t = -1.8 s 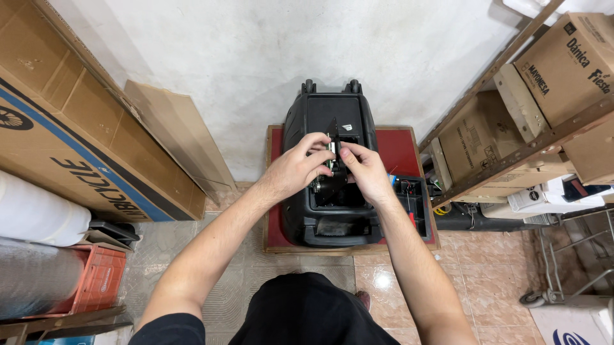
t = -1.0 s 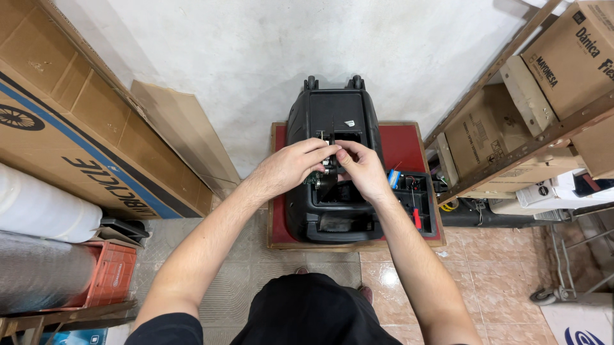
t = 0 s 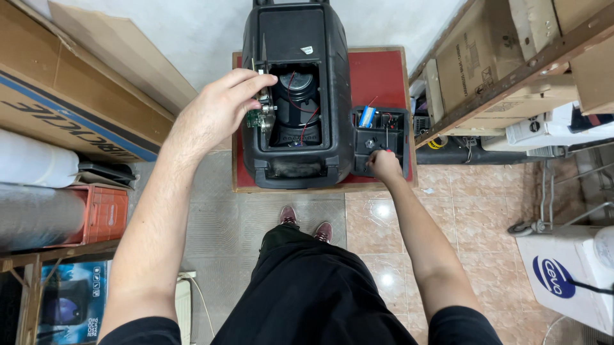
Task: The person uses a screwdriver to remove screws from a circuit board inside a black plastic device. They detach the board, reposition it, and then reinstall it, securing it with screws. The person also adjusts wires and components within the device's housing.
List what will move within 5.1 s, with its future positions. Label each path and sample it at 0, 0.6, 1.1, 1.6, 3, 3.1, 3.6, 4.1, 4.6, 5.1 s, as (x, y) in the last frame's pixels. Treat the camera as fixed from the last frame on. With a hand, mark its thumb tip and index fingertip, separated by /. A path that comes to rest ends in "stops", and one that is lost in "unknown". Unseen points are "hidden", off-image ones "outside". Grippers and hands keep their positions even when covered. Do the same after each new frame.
green circuit board with black faceplate: (263, 103) (260, 102) (259, 106) (258, 110) (254, 103) (253, 104) (249, 106) (249, 104) (245, 102) (253, 104)
left hand: (262, 105)/(274, 80) (259, 103)/(272, 80) (258, 101)/(275, 80) (261, 102)/(277, 83) (263, 105)/(278, 83) (262, 106)/(277, 82) (248, 107)/(262, 84) (242, 103)/(256, 82) (239, 101)/(253, 79) (252, 98)/(263, 76)
right hand: (369, 164)/(367, 163) (369, 166)/(371, 163) (369, 163)/(373, 162) (351, 112)/(347, 106) (291, 110)/(293, 105) (290, 109)/(291, 105) (273, 108)/(271, 102) (268, 109)/(267, 97) (259, 105)/(255, 94) (275, 114)/(271, 99)

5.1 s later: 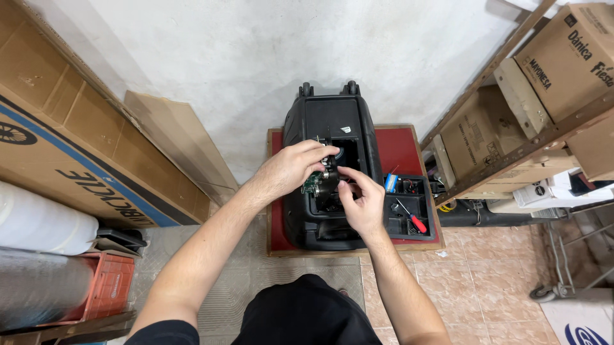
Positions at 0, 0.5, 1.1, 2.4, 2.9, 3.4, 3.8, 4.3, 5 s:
left hand: (326, 168)/(337, 151) (322, 167)/(336, 146) (316, 174)/(324, 160) (321, 168)/(320, 162) (321, 168)/(322, 161) (320, 170)/(321, 160) (323, 170)/(324, 162) stops
right hand: (341, 180)/(339, 169) (336, 181)/(343, 168) (327, 184)/(334, 172) stops

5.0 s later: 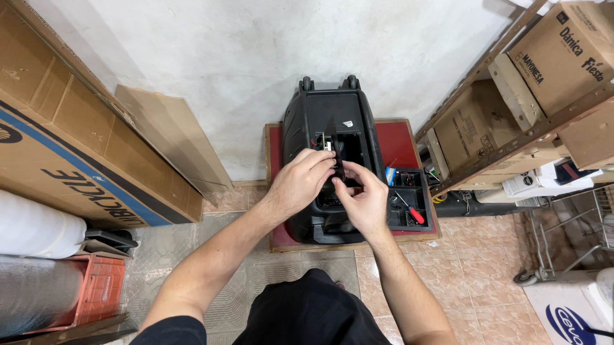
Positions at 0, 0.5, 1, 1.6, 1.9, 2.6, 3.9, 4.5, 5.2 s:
red and blue handled screwdriver: (411, 209) (411, 209) (411, 209) (411, 209) (411, 209) (411, 209) (411, 209) (407, 207) (416, 174)
left hand: (333, 169)/(335, 161) (332, 169)/(334, 162) (332, 169)/(334, 162) (327, 168)/(331, 161) (325, 168)/(330, 166) (328, 170)/(341, 154) (332, 170)/(347, 154) stops
right hand: (334, 180)/(344, 162) (334, 181)/(344, 164) (333, 181)/(343, 164) (333, 182)/(340, 167) (334, 182)/(341, 167) (332, 181)/(339, 164) (357, 186)/(361, 171) (409, 207)/(411, 206) (417, 182)/(421, 174)

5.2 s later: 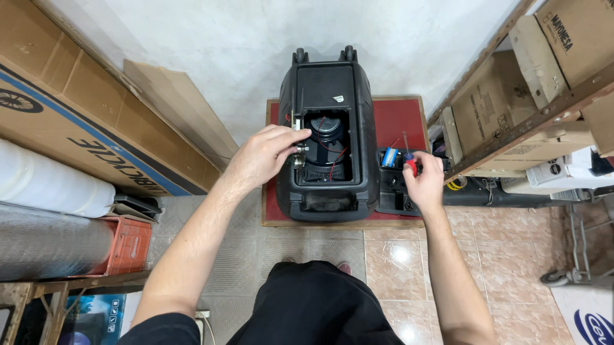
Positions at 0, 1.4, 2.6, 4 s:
red and blue handled screwdriver: (409, 157) (347, 150) (350, 141) (351, 143)
right hand: (408, 166)/(413, 157) (357, 156)/(353, 142) (358, 146)/(353, 133) (363, 145)/(359, 138)

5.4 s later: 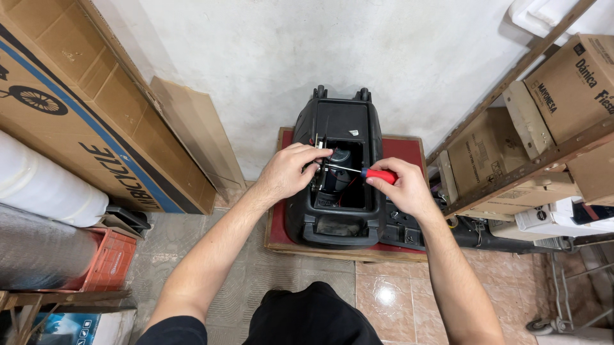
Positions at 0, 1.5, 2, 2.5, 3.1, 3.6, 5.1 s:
right hand: (368, 180)/(370, 170) (368, 182)/(370, 167) (368, 181)/(372, 165) (366, 177)/(369, 164) (366, 174)/(364, 177) (364, 173)/(362, 163) (364, 172)/(363, 159)

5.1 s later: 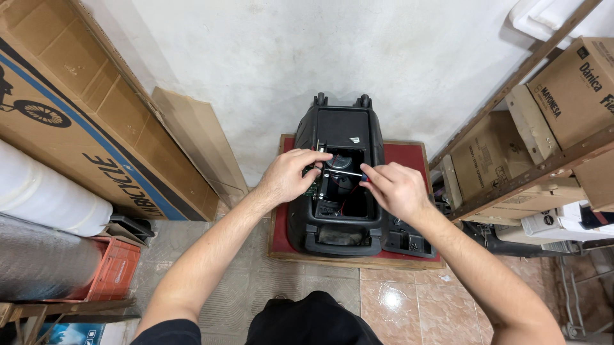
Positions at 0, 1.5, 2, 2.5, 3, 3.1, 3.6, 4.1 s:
green circuit board with black faceplate: (319, 172) (332, 175) (333, 179) (334, 177) (332, 179) (326, 176) (317, 175) (323, 169)
red and blue handled screwdriver: (364, 176) (411, 223) (396, 234) (393, 231) (410, 170) (387, 164) (345, 140) (355, 142)
left hand: (317, 170)/(330, 156) (330, 174)/(344, 165) (325, 171)/(339, 160) (327, 173)/(340, 163) (331, 178)/(340, 158) (325, 178)/(331, 158) (314, 174)/(320, 157) (325, 178)/(328, 161)
right hand: (363, 182)/(361, 169) (404, 228)/(405, 226) (392, 241)/(394, 239) (395, 240)/(395, 237) (390, 178)/(394, 167) (367, 170)/(371, 158) (327, 151)/(330, 141) (333, 150)/(338, 143)

